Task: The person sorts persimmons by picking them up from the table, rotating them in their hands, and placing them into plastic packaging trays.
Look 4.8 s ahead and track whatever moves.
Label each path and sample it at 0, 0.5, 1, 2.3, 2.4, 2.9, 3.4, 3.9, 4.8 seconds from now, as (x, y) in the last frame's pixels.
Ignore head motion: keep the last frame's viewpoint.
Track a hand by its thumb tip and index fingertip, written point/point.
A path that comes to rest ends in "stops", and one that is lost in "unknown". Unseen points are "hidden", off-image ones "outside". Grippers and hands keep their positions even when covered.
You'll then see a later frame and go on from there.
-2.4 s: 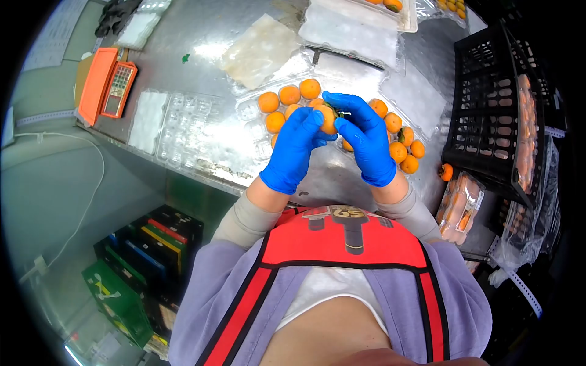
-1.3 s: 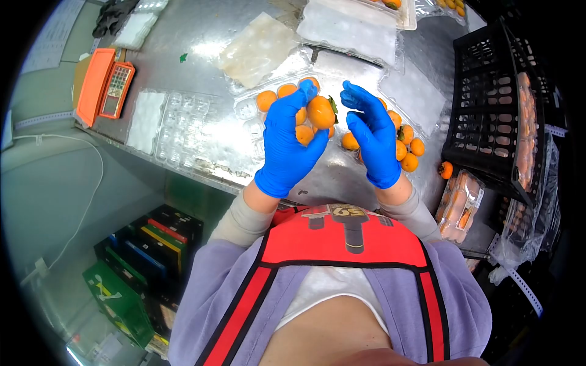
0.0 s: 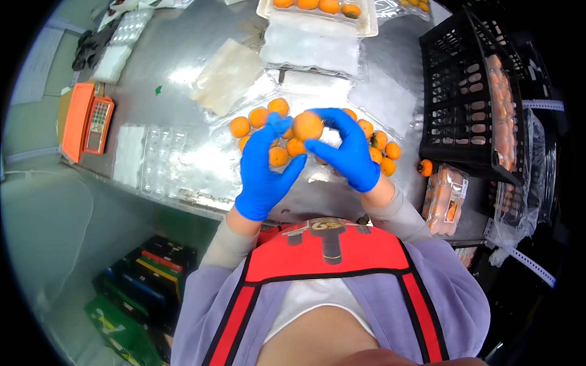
orange persimmon: (308, 126) (371, 53) (376, 37) hidden hidden hidden hidden hidden hidden
orange persimmon: (351, 11) (351, 11) (351, 11) (351, 9) (353, 9) (301, 100) (296, 119) (299, 123) (341, 122)
left hand: (301, 157)/(284, 122) (288, 156)/(260, 119) (290, 156)/(265, 119) (268, 172)/(248, 143) (269, 170)/(250, 141) (288, 126)/(269, 91) (296, 131)/(283, 103) (282, 129)/(286, 113) (267, 159)/(259, 141)
right hand: (311, 143)/(313, 115) (363, 65)/(380, 48) (369, 47)/(381, 36) (351, 16)/(357, 8) (353, 15)/(360, 6) (308, 115)/(303, 83) (302, 130)/(296, 102) (305, 135)/(300, 109) (344, 134)/(347, 119)

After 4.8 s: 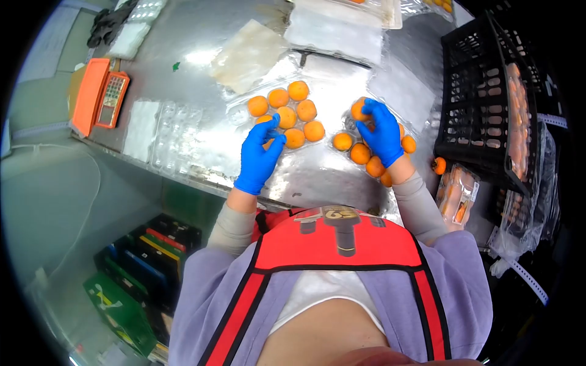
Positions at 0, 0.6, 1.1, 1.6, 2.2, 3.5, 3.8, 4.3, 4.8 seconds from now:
orange persimmon: (361, 110) (354, 125) (353, 126) (355, 125) stops
orange persimmon: (271, 144) (271, 144) (272, 146) (283, 134) (303, 135) (308, 139) (315, 135) (309, 134) (318, 127)
left hand: (284, 140)/(277, 121) (281, 151)/(268, 128) (280, 156)/(265, 134) (265, 143)/(283, 120) (303, 155)/(288, 110) (312, 161)/(283, 111) (309, 158)/(284, 102) (314, 156)/(286, 101) (324, 142)/(310, 99)
right hand: (362, 122)/(366, 107) (359, 130)/(361, 121) (357, 134)/(353, 123) (329, 144)/(326, 117) (312, 144)/(312, 104) (318, 151)/(318, 97) (317, 156)/(333, 94) (324, 152)/(336, 96) (331, 127)/(323, 105)

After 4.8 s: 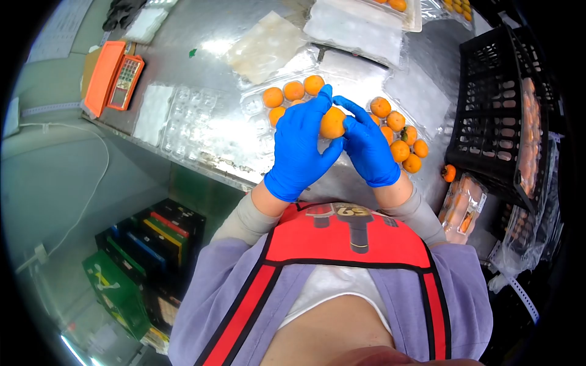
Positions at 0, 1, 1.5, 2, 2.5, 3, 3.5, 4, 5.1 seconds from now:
orange persimmon: (332, 123) (339, 122) (336, 119) (338, 121) (337, 119) (399, 56) hidden hidden hidden
left hand: (338, 138)/(327, 94) (341, 141)/(327, 102) (339, 138)/(322, 97) (340, 141)/(320, 96) (336, 139)/(321, 102) (322, 133)/(298, 89) (299, 144)/(278, 108) (302, 139)/(281, 102) (282, 118)/(264, 96)
right hand: (345, 124)/(339, 101) (353, 115)/(345, 107) (340, 122)/(339, 111) (358, 109)/(344, 108) (345, 125)/(344, 103) (392, 71)/(405, 47) outside outside (384, 116)/(384, 102)

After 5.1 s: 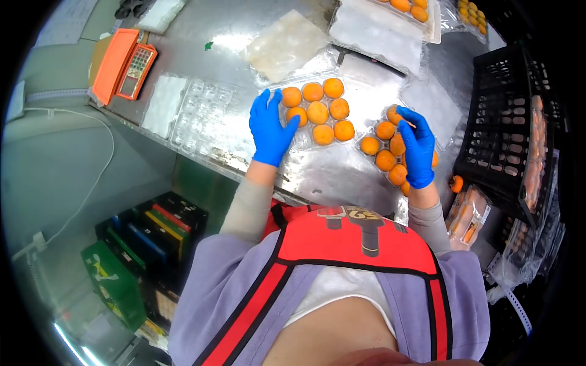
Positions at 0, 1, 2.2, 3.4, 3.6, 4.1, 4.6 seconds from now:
orange persimmon: (291, 96) (312, 106) (343, 125) (354, 126) (349, 122) (348, 122) (346, 127)
left hand: (299, 118)/(283, 95) (312, 117)/(305, 84) (339, 144)/(327, 85) (345, 136)/(346, 97) (354, 141)/(335, 91) (354, 144)/(330, 91) (347, 144)/(333, 89)
right hand: (403, 124)/(403, 110) (360, 139)/(354, 123) (360, 140)/(395, 80) (353, 142)/(378, 110) (350, 143)/(376, 104) (361, 138)/(376, 97) (353, 147)/(347, 113)

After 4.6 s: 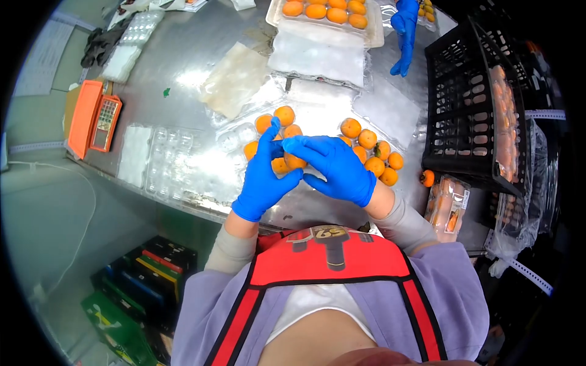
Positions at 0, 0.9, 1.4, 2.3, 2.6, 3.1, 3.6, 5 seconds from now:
orange persimmon: (295, 156) (339, 138) (306, 152) (261, 168) (185, 154) (164, 157) (153, 134) (162, 85)
clear plastic compartment tray: (171, 163) (171, 163) (171, 163) (171, 163) (171, 163) (171, 163) (160, 132) (167, 76)
left hand: (299, 170)/(276, 121) (267, 161)/(249, 132) (220, 151)/(198, 136) (273, 179)/(251, 151) (196, 159)/(174, 148) (167, 171)/(148, 161) (171, 154)/(159, 152) (271, 170)/(252, 134)
right hand: (304, 173)/(288, 145) (336, 150)/(343, 116) (306, 165)/(306, 128) (266, 174)/(241, 157) (264, 173)/(250, 142) (309, 171)/(308, 137) (317, 165)/(319, 133) (307, 179)/(305, 146)

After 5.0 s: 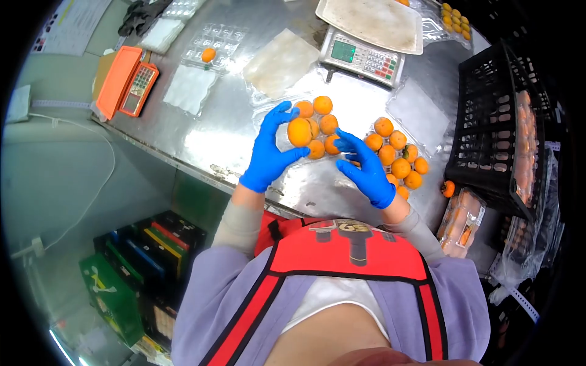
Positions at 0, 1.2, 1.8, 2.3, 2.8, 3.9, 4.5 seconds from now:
orange persimmon: (299, 132) (330, 139) (329, 144) (332, 143) (330, 139) (336, 136) (325, 131)
left hand: (306, 151)/(294, 113) (318, 127)/(323, 118) (313, 122)/(323, 119) (330, 130)/(333, 124) (330, 140)/(332, 122) (336, 157)/(335, 114) (318, 134)/(326, 118)
right hand: (340, 165)/(342, 134) (328, 158)/(339, 113) (328, 161)/(341, 116) (326, 157)/(345, 113) (327, 158)/(342, 111) (336, 149)/(346, 109) (330, 148)/(346, 103)

